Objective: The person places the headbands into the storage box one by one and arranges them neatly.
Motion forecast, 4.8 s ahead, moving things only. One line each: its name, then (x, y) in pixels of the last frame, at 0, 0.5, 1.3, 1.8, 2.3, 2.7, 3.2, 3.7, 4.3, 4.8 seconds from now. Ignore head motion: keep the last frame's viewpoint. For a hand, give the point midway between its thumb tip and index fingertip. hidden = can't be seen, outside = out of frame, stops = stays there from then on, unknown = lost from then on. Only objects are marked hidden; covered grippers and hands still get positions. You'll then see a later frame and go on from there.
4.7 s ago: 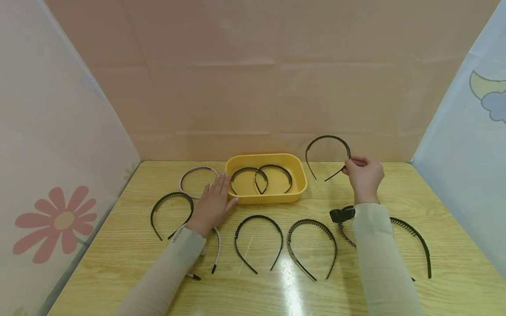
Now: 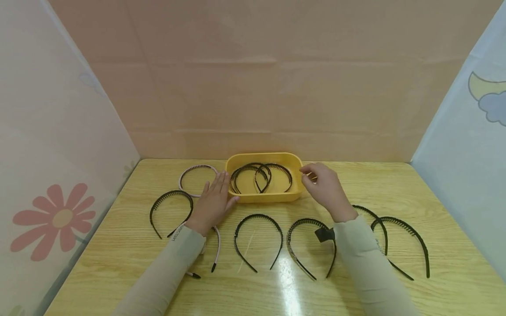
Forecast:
large black toothed headband: (400, 244) (400, 244) (400, 244) (400, 244) (397, 244) (394, 243) (391, 238) (386, 227) (365, 213) (349, 200)
right hand: (306, 174) (337, 188) (381, 211) (392, 214) (397, 221) (394, 220) (391, 216) (386, 206) (375, 192) (365, 183)

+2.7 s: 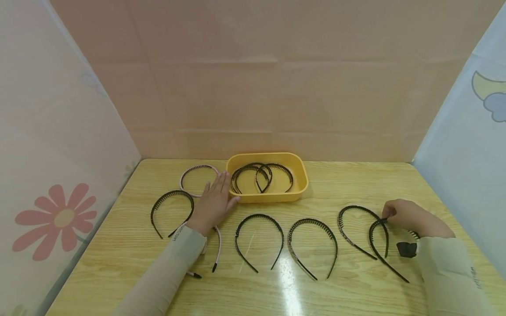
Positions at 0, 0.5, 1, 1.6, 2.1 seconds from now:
large black toothed headband: (395, 245) (393, 240) (387, 230) (366, 215) (349, 202)
right hand: (396, 220) (393, 217) (387, 206) (376, 193) (366, 183)

